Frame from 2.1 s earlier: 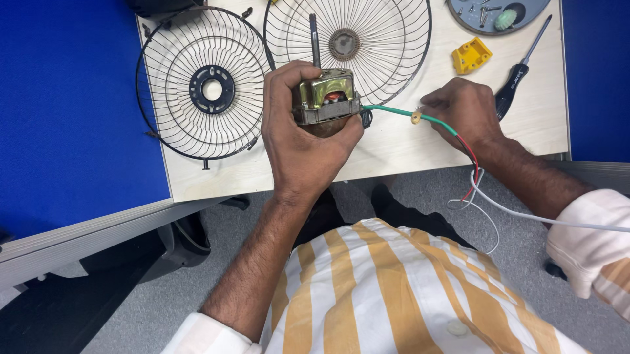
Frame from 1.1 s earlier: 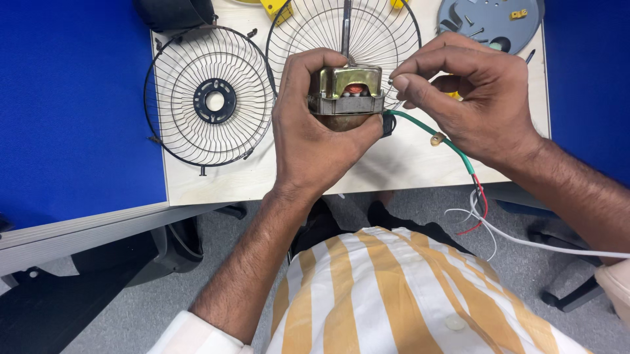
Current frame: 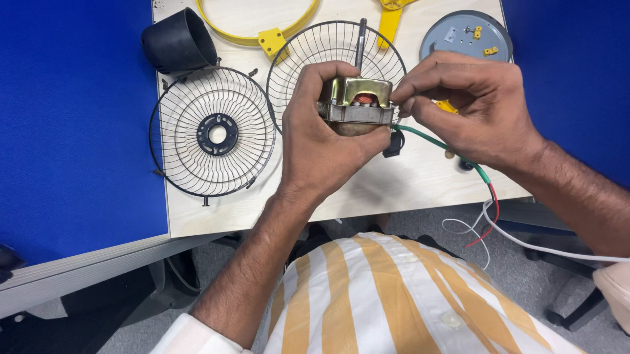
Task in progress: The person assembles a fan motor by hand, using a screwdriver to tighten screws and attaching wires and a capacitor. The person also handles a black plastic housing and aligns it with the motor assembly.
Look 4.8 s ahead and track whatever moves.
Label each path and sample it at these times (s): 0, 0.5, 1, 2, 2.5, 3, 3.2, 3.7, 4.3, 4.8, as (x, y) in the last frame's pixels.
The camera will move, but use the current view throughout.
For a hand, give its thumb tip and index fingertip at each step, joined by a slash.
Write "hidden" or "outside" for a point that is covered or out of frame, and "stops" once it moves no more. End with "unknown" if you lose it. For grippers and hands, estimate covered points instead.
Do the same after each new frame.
metal fan motor with wires: (359, 104) (372, 107) (374, 100) (371, 99) (369, 97) (371, 97) (370, 98) (368, 97) (362, 94) (358, 91)
small metal nut: (392, 103) (404, 107) (405, 101) (403, 98) (402, 96) (403, 96) (404, 96) (400, 96) (396, 94) (389, 88)
left hand: (386, 129)/(350, 73) (398, 142)/(371, 78) (395, 125)/(365, 69) (393, 121)/(364, 63) (391, 118)/(363, 62) (391, 121)/(364, 61) (391, 120)/(364, 62) (389, 118)/(361, 61) (384, 116)/(354, 61) (379, 114)/(349, 57)
right hand: (412, 103)/(397, 95) (434, 107)/(411, 99) (455, 103)/(411, 93) (414, 93)/(412, 90) (419, 93)/(411, 93) (420, 90)/(412, 93) (424, 87)/(413, 91) (428, 71)/(414, 84) (437, 46)/(421, 75) (438, 55)/(405, 81)

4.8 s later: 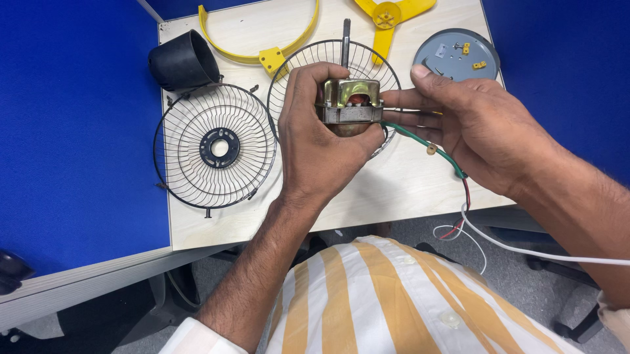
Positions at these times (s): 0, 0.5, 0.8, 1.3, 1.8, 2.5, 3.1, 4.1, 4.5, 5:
metal fan motor with wires: (351, 106) (350, 107) (350, 107) (349, 107) (348, 108) (348, 108) (331, 107) (335, 122) (338, 126) (320, 111)
black-handled screwdriver: hidden hidden hidden hidden hidden hidden hidden (473, 132) (462, 114) (390, 115)
left hand: (373, 128)/(342, 75) (372, 128)/(341, 76) (371, 126)/(338, 75) (371, 128)/(339, 77) (371, 126)/(338, 76) (371, 126)/(338, 77) (353, 113)/(316, 82) (300, 89)/(327, 96) (307, 91)/(339, 96) (291, 71)/(311, 82)
right hand: (425, 72)/(397, 96) (427, 70)/(394, 95) (420, 73)/(394, 94) (417, 79)/(390, 95) (413, 84)/(390, 103) (415, 86)/(390, 100) (454, 95)/(442, 97) (458, 145)/(490, 128) (456, 133)/(473, 109) (398, 132)/(390, 101)

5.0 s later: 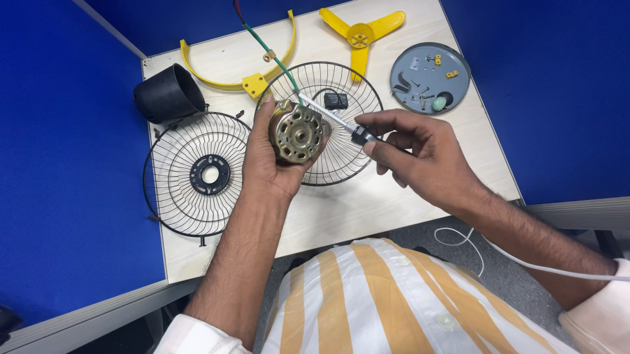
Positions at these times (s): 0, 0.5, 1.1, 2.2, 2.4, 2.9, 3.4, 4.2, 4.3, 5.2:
metal fan motor with wires: (297, 133) (293, 140) (282, 135) (273, 125) (273, 125) (273, 123) (275, 124) stops
black-handled screwdriver: (360, 135) (353, 138) (355, 141) (349, 150) (350, 148) (348, 151) (353, 150) stops
left hand: (266, 99)/(287, 106) (276, 106)/(280, 112) (277, 108)/(267, 107) (250, 96)/(256, 98) (252, 96)/(257, 97) (250, 92)/(258, 95) (255, 96)/(260, 98) (258, 90)/(261, 91) (258, 89)/(264, 91) (260, 94)/(265, 96)
right hand: (369, 150)/(361, 121) (364, 150)/(357, 130) (369, 162)/(361, 124) (353, 174)/(361, 152) (355, 166)/(361, 153) (366, 153)/(356, 177) (357, 165)/(362, 160) (355, 163)/(352, 161) (355, 163)/(353, 163) (364, 153)/(356, 165)

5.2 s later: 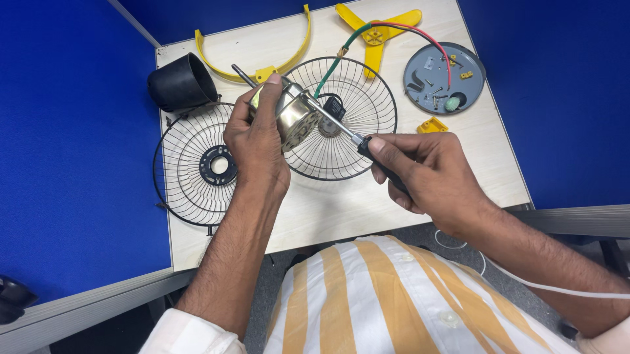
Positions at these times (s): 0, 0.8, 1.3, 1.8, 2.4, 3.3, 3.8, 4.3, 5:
metal fan motor with wires: (289, 114) (292, 117) (283, 108) (290, 106) (288, 107) (281, 118) (291, 131) (304, 138) (310, 142)
black-handled screwdriver: (365, 146) (364, 142) (360, 140) (360, 142) (364, 151) (399, 138) (440, 151) (447, 150) (430, 153)
left hand: (272, 85)/(276, 87) (275, 88)/(279, 90) (270, 77)/(272, 79) (277, 78)/(278, 77) (269, 76)/(273, 76) (243, 89)/(276, 89) (255, 108)/(291, 106) (276, 109)/(300, 110) (282, 116)/(308, 115)
right hand: (375, 147)/(366, 160) (370, 145)/(367, 170) (364, 143)/(367, 164) (366, 156)/(367, 182) (381, 137)/(353, 161) (387, 139)/(384, 144) (434, 155)/(441, 155) (438, 156)/(448, 157) (453, 136)/(464, 140)

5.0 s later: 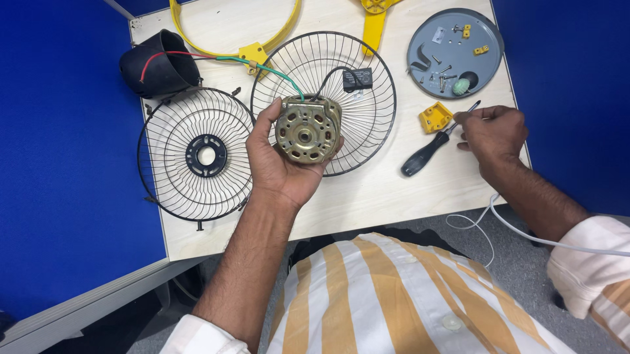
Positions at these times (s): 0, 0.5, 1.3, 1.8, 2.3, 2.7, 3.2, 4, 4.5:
metal fan motor with wires: (307, 131) (313, 131) (319, 132) (320, 133) (291, 135) (261, 152) (260, 177) (278, 149) (298, 128)
pale green round cap: (461, 87) (457, 90) (435, 81) stops
yellow plastic bracket: (435, 118) (435, 118) (435, 118) (435, 118) (435, 118) (435, 118) (416, 138) (423, 123) (423, 123)
left hand: (276, 103)/(304, 101) (282, 101)/(312, 100) (290, 101)/(319, 101) (291, 105)/(321, 104) (257, 110)/(286, 107) (225, 140)/(252, 125) (222, 166)/(250, 150) (244, 129)/(270, 119) (265, 101)/(296, 96)
right hand: (459, 118)/(470, 122) (464, 107)/(468, 104) (460, 120)/(457, 105) (473, 105)/(491, 79) (478, 100)/(484, 87) (457, 119)/(454, 111) (436, 138)/(436, 126) (427, 148)/(433, 148) (460, 95)/(469, 55)

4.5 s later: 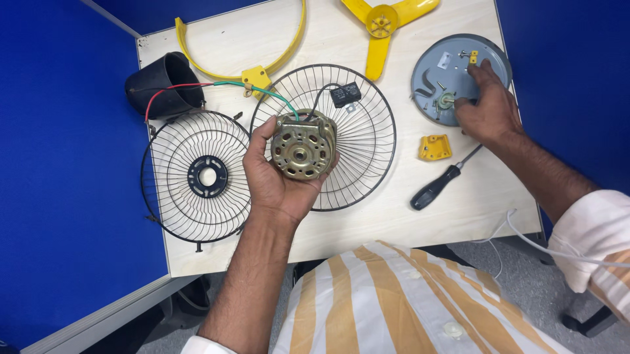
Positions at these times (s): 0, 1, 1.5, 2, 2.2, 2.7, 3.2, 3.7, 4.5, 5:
metal fan motor with wires: (303, 147) (316, 132) (323, 143) (324, 143) (326, 144) (324, 142) (328, 144) (334, 144) (337, 118) (337, 123)
pale green round cap: (446, 100) (446, 100) (446, 100) (446, 100) (446, 100) (468, 96) (457, 94) (457, 94) hidden hidden
long metal screw: hidden hidden hidden hidden hidden (441, 108) (436, 112) (418, 106) (368, 91) (363, 98)
left hand: (270, 121)/(301, 114) (286, 100)/(318, 99) (292, 113)/(326, 110) (293, 113)/(325, 111) (297, 112)/(327, 111) (295, 111)/(325, 110) (300, 112)/(332, 109) (307, 113)/(339, 114) (294, 94)/(327, 90) (297, 100)/(326, 95)
right hand: (464, 107)/(473, 68) (456, 109)/(452, 92) (464, 77)/(468, 72) (479, 91)/(479, 83) (457, 123)/(456, 115) (473, 101)/(479, 100) (441, 124)/(446, 118) (439, 114)/(448, 110) (382, 96)/(385, 83) (375, 104)/(373, 93)

